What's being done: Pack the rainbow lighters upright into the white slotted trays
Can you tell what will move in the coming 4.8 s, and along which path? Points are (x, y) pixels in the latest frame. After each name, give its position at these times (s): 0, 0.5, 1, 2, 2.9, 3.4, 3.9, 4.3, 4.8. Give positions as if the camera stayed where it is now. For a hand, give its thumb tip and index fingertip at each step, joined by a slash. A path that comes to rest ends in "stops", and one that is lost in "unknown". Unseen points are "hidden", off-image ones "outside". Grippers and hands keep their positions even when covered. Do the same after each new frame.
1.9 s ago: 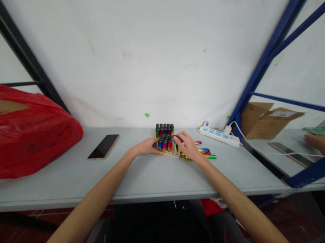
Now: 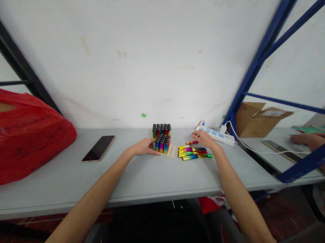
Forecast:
red rainbow lighter: (192, 143) (194, 136) (183, 138) (176, 138) (172, 143) stops
gold rainbow lighter: (185, 147) (185, 147) (185, 147) (185, 147) (185, 147) (185, 145) (183, 136) stops
right hand: (192, 135)/(191, 137) (191, 137)/(192, 135) (183, 132)/(180, 136) (175, 137)/(173, 139) (179, 141)/(175, 141) (188, 146)/(188, 145) (187, 131)/(187, 129) (183, 132)/(182, 134) (180, 134)/(184, 142)

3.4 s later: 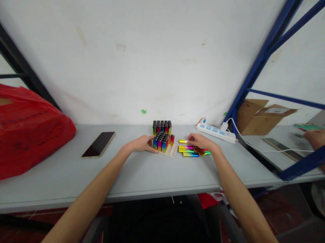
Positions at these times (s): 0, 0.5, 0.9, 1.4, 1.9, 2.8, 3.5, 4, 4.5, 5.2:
gold rainbow lighter: (185, 142) (184, 132) (184, 136) (184, 134) (179, 135) (181, 134) (173, 140) stops
blue rainbow lighter: (202, 146) (202, 146) (202, 146) (202, 146) (202, 146) (202, 146) (202, 146) (202, 146) (199, 141) (195, 135)
right hand: (188, 143)/(188, 142) (187, 128)/(187, 126) (183, 128)/(182, 131) (181, 131)/(184, 139) (177, 134)/(176, 139) (176, 134)/(180, 140) (171, 138)/(176, 144) (169, 140)/(176, 144) (181, 136)/(184, 140) (195, 137)/(194, 136)

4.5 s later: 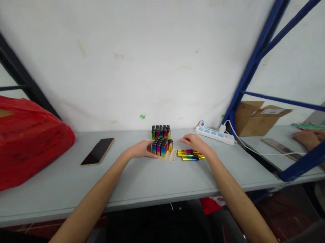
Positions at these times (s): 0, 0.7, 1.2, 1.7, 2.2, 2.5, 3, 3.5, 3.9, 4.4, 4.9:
blue rainbow lighter: (198, 144) (194, 139) (182, 139) (181, 141) (178, 140) (176, 139) (170, 147) stops
right hand: (180, 140)/(183, 144) (194, 141)/(193, 139) (181, 133)/(179, 140) (179, 133)/(182, 145) (179, 134)/(175, 145) (175, 139)/(176, 141) (170, 146)/(174, 147) (168, 150)/(175, 151) (196, 144)/(191, 138) (201, 156)/(198, 153) (198, 149)/(196, 149)

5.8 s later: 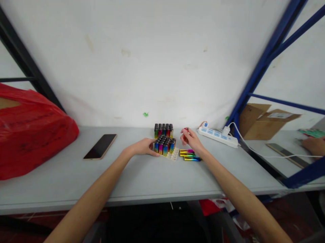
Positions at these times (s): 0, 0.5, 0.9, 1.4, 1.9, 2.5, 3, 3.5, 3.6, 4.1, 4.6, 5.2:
red rainbow lighter: (185, 136) (182, 141) (180, 139) (174, 147) (171, 149) (171, 149) (171, 149) (171, 149) (171, 149) (171, 149) (171, 149) hidden
magenta rainbow lighter: (187, 151) (187, 151) (187, 151) (187, 151) (187, 151) (187, 151) (188, 150) (189, 134) (191, 135) (186, 139) (182, 139) (171, 149)
right hand: (184, 130)/(182, 134) (181, 136)/(184, 144) (181, 133)/(177, 142) (173, 143)/(176, 144) (171, 148)/(178, 150) (190, 134)/(193, 143) (191, 153)/(191, 151) (192, 130)/(191, 129) (191, 131)/(189, 130) (179, 137)/(185, 145) (178, 138)/(178, 143) (170, 151)/(170, 148)

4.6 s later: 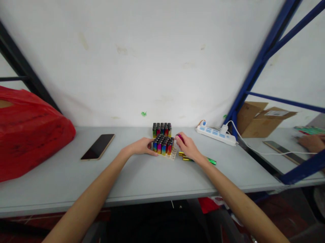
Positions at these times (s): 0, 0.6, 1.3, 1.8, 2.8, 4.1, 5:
magenta rainbow lighter: (180, 138) (170, 149) stops
green rainbow lighter: (211, 161) (211, 161) (211, 161) (211, 161) (207, 151) (181, 138) (176, 145)
right hand: (176, 137)/(177, 142) (168, 150)/(168, 147) (168, 151)/(167, 148) (175, 141)/(173, 141) (210, 153)/(209, 150) (179, 137)/(177, 141) (179, 150)/(180, 146)

